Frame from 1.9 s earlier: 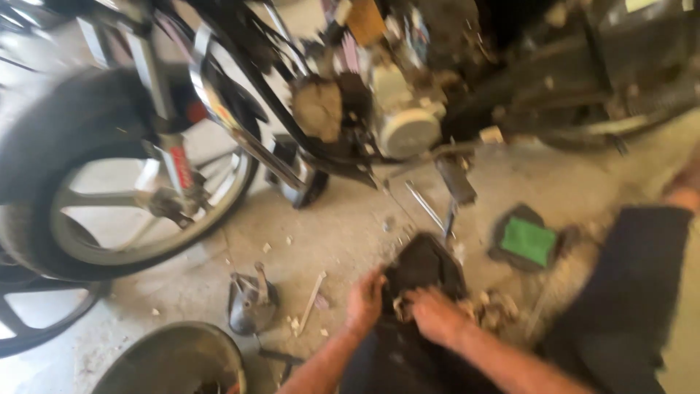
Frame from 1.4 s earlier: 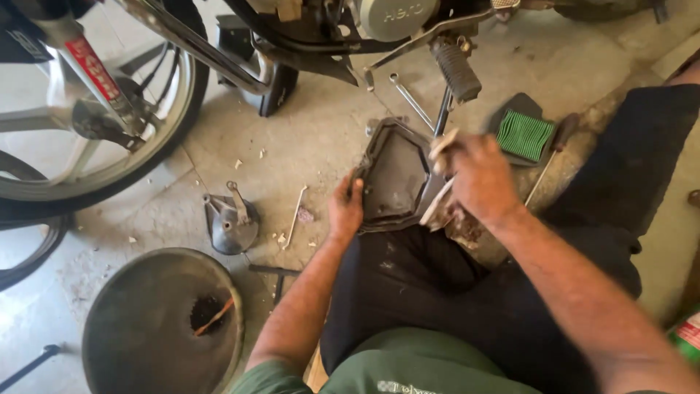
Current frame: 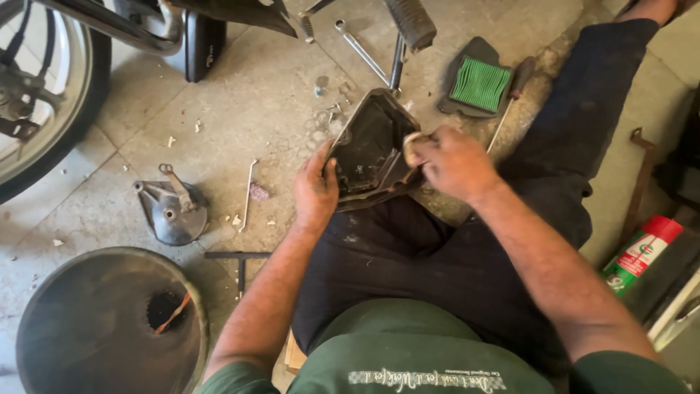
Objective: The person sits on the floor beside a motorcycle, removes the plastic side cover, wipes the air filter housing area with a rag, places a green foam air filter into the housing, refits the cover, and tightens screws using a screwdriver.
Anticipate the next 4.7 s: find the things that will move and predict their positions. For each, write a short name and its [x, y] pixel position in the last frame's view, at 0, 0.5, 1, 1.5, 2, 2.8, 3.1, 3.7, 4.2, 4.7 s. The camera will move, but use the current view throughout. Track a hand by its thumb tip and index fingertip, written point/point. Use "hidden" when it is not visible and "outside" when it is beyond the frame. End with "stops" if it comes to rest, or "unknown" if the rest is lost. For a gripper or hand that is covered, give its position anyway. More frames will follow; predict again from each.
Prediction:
black plastic air filter cover: [374, 151] [379, 147] [381, 150] [383, 145] [384, 141] [392, 145] [392, 143] [397, 143] stops
stained beige rag: [415, 150] [443, 162] [445, 157] [443, 166] [442, 165] [446, 173] [446, 172] [446, 167] [448, 172] [441, 177]
left hand: [333, 160]/[331, 139] [338, 165]/[342, 144] [338, 168]/[345, 144] [342, 172]/[351, 147] [343, 171]/[352, 144] [349, 170]/[360, 146] stops
right hand: [430, 160]/[420, 141] [410, 196]/[410, 183] [414, 192]/[406, 174] [402, 196]/[399, 174] [400, 201]/[394, 174] [390, 205]/[383, 187] [392, 200]/[386, 181] [394, 198]/[390, 183] [386, 211]/[381, 197] [377, 218]/[381, 205]

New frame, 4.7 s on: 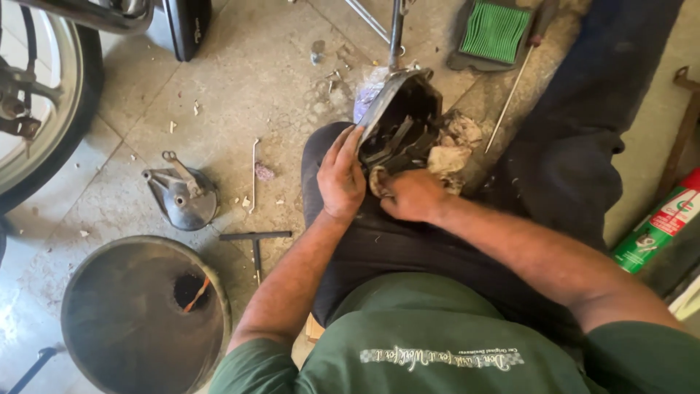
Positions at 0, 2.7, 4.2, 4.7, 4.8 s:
black plastic air filter cover: [401, 120] [693, 5] outside [501, 65] [412, 96]
stained beige rag: [451, 148] [550, 132] [559, 115] [495, 145] [480, 129]
right hand: [387, 198]/[390, 184] [652, 95]/[638, 99] outside/[659, 72] [533, 122]/[530, 102] [479, 137]/[476, 108]

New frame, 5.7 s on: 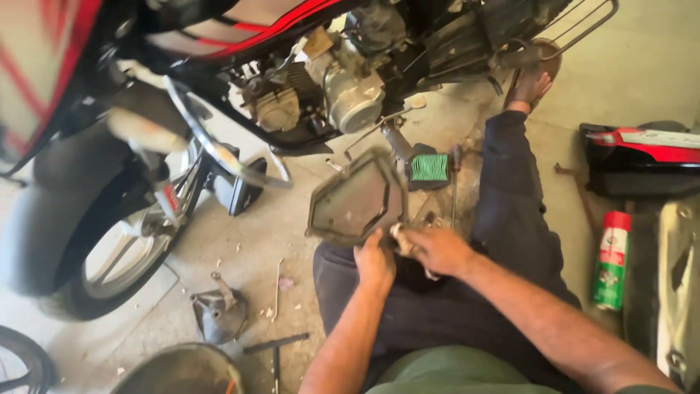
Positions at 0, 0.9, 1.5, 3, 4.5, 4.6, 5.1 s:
black plastic air filter cover: [358, 200] [365, 85] [431, 112] [435, 114] [433, 121] [417, 112] [411, 111]
stained beige rag: [409, 241] [463, 218] [449, 223] [435, 222] [431, 229] [426, 228] [457, 212]
left hand: [376, 230]/[372, 222] [373, 144]/[363, 128] [414, 162]/[409, 153] [405, 163]/[403, 153] [377, 150]/[387, 164] [364, 139]/[370, 149] [362, 131]/[355, 132]
right hand: [413, 252]/[404, 233] [434, 146]/[424, 109] [446, 157]/[444, 128] [434, 176]/[427, 164] [415, 184]/[403, 170] [421, 196]/[404, 184] [475, 158]/[471, 160]

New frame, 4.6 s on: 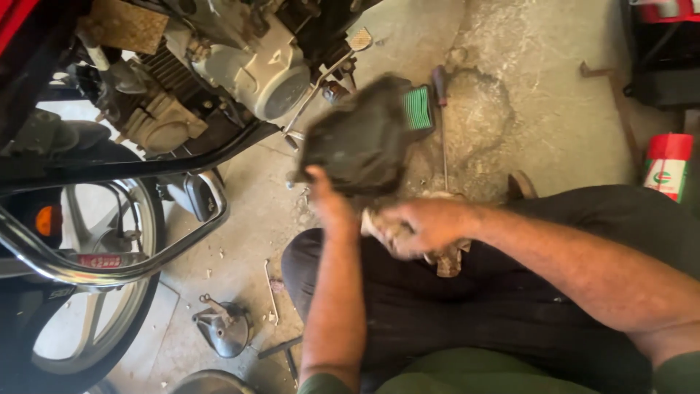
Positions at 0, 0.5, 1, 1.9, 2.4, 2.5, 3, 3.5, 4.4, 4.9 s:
black plastic air filter cover: [357, 140] [344, 149] [402, 169] [422, 145] [455, 124] [449, 125] stops
stained beige rag: [427, 241] [464, 198] [454, 207] stops
green air filter with black frame: [417, 108] [417, 108] [401, 102] [477, 18] outside outside outside outside outside outside
left hand: [309, 169]/[328, 159] [302, 161]/[299, 151] [379, 156]/[364, 144] [383, 146]/[376, 151] [431, 141]/[432, 144] [429, 146]/[430, 150] [372, 17]/outside outside outside outside
right hand: [399, 250]/[376, 226] [472, 137]/[469, 132] [432, 111]/[427, 86] [467, 48]/[499, 15] [459, 13]/outside [439, 25]/outside [426, 29]/outside outside outside outside

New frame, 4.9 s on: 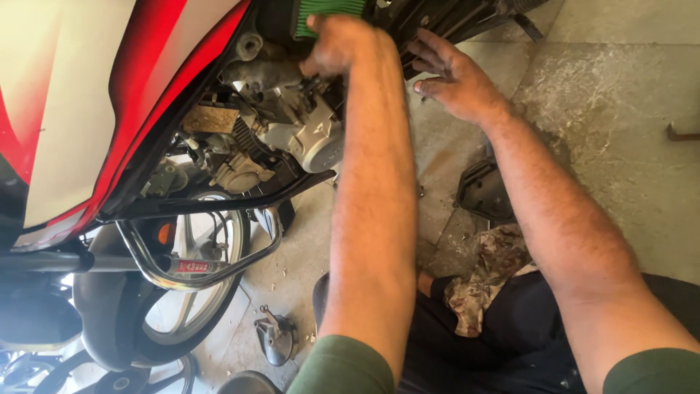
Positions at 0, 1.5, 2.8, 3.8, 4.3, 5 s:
black plastic air filter cover: [485, 189] [485, 189] [485, 189] [485, 189] [471, 184] [327, 152]
green air filter with black frame: [326, 15] [286, 45] outside [274, 34] [270, 55] [270, 55]
left hand: [310, 23]/[315, 48] outside/[285, 36] outside/[275, 49] outside/[259, 20] [392, 23]/[308, 32] [450, 192]/[386, 154]
right hand: [417, 89]/[419, 29] [429, 80]/[433, 35] [436, 83]/[437, 41] [509, 110]/[519, 94] [506, 151]/[519, 139] [460, 84]/[506, 40]

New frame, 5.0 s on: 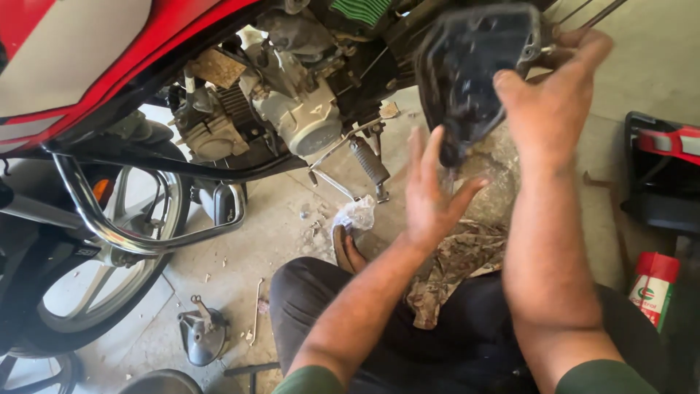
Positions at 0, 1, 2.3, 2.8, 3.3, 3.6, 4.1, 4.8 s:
black plastic air filter cover: [477, 74] [432, 2] outside outside outside [359, 16] [322, 54] [272, 104]
long screwdriver with dark red handle: [457, 164] [457, 164] [457, 164] [457, 164] [457, 164] [457, 164] [457, 164] [466, 177]
left hand: [482, 181]/[437, 132] [411, 47]/[353, 23] outside/[331, 21] outside/[341, 38] outside/[329, 19] [395, 33]/[337, 31] [419, 84]/[411, 64] [411, 57]/[399, 8]
right hand: [505, 86]/[555, 55] [428, 55]/[521, 1] unknown

